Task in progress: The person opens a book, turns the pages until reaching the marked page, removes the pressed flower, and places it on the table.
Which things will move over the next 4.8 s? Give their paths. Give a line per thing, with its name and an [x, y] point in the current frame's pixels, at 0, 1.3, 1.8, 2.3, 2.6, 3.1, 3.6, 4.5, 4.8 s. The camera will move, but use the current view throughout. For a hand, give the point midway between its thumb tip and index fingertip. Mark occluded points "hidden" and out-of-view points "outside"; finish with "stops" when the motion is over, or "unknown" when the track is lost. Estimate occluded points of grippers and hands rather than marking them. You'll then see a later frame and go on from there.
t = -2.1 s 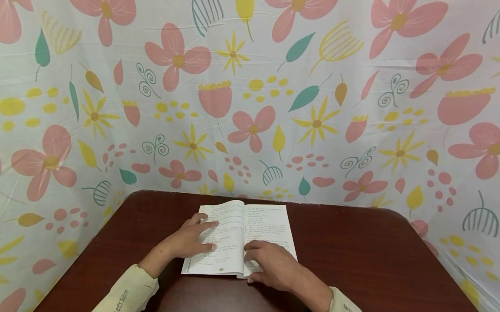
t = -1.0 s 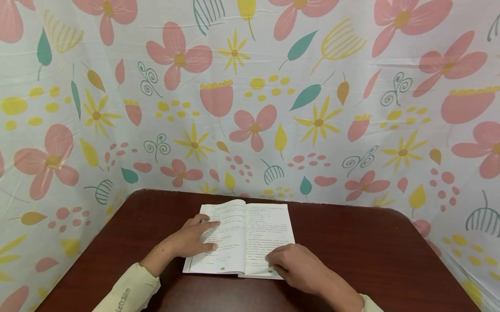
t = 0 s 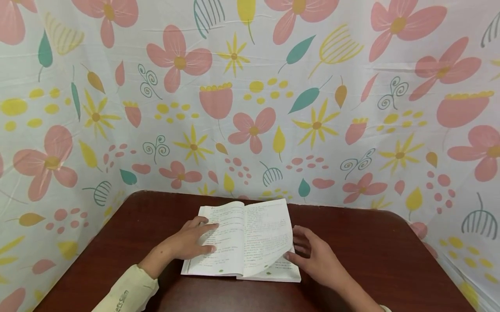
left hand: [225, 236] [214, 212] [214, 207] [220, 224] [224, 234] [223, 234] [223, 235] [223, 237] [225, 227]
right hand: [295, 240] [254, 257] [250, 260] [252, 259] [254, 268] [267, 271] [288, 266] [276, 248] [264, 248]

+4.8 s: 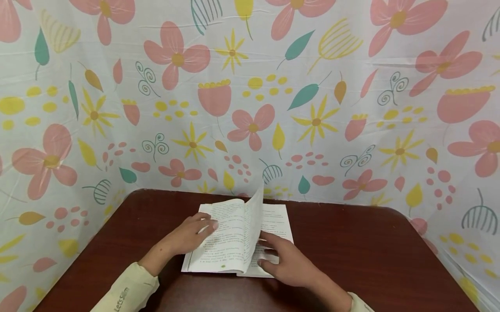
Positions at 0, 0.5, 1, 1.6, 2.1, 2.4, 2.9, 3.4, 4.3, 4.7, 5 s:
left hand: [224, 225] [219, 215] [215, 207] [228, 232] [228, 233] [227, 233] [227, 234] [227, 234] [221, 214] [210, 200] [218, 210]
right hand: [264, 246] [253, 249] [250, 255] [254, 262] [264, 269] [274, 264] [299, 258] [292, 247] [257, 248] [250, 254] [248, 256]

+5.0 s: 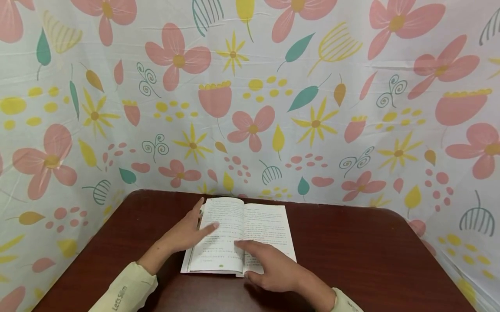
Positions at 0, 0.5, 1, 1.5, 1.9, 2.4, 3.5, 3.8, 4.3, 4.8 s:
left hand: [218, 211] [226, 234] unknown
right hand: [248, 257] [253, 259] [258, 269] [264, 271] [266, 271] [264, 273] [289, 260] [301, 251] [278, 244] [257, 245]

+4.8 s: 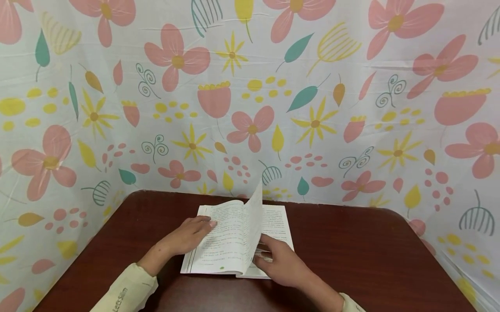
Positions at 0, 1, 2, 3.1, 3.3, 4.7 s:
left hand: [222, 222] [217, 218] [223, 235] [224, 236] [224, 236] [223, 229]
right hand: [257, 246] [248, 258] [265, 270] [291, 249] [277, 248] [250, 262]

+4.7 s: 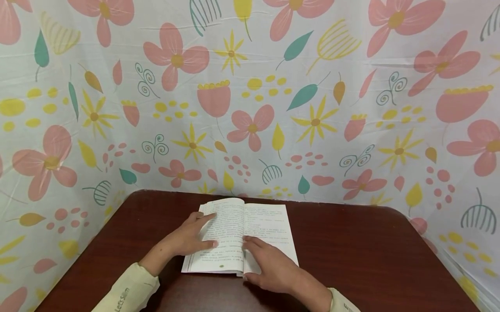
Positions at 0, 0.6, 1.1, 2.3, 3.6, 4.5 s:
right hand: [251, 261] [258, 268] [269, 269] [295, 253] [250, 257] [264, 251]

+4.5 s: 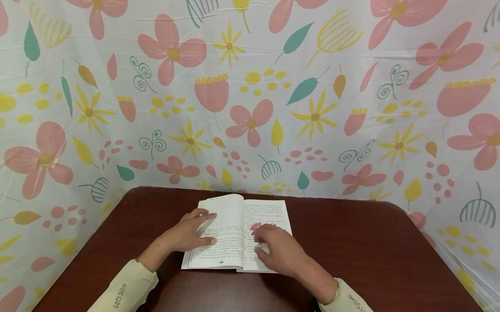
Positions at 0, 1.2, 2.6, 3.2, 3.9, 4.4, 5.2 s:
pink pressed flower sprig: [259, 228] [263, 230] [295, 216] [310, 212] [322, 214] stops
right hand: [264, 247] [285, 247] [315, 234] [329, 230] [340, 231] [342, 232] [343, 234]

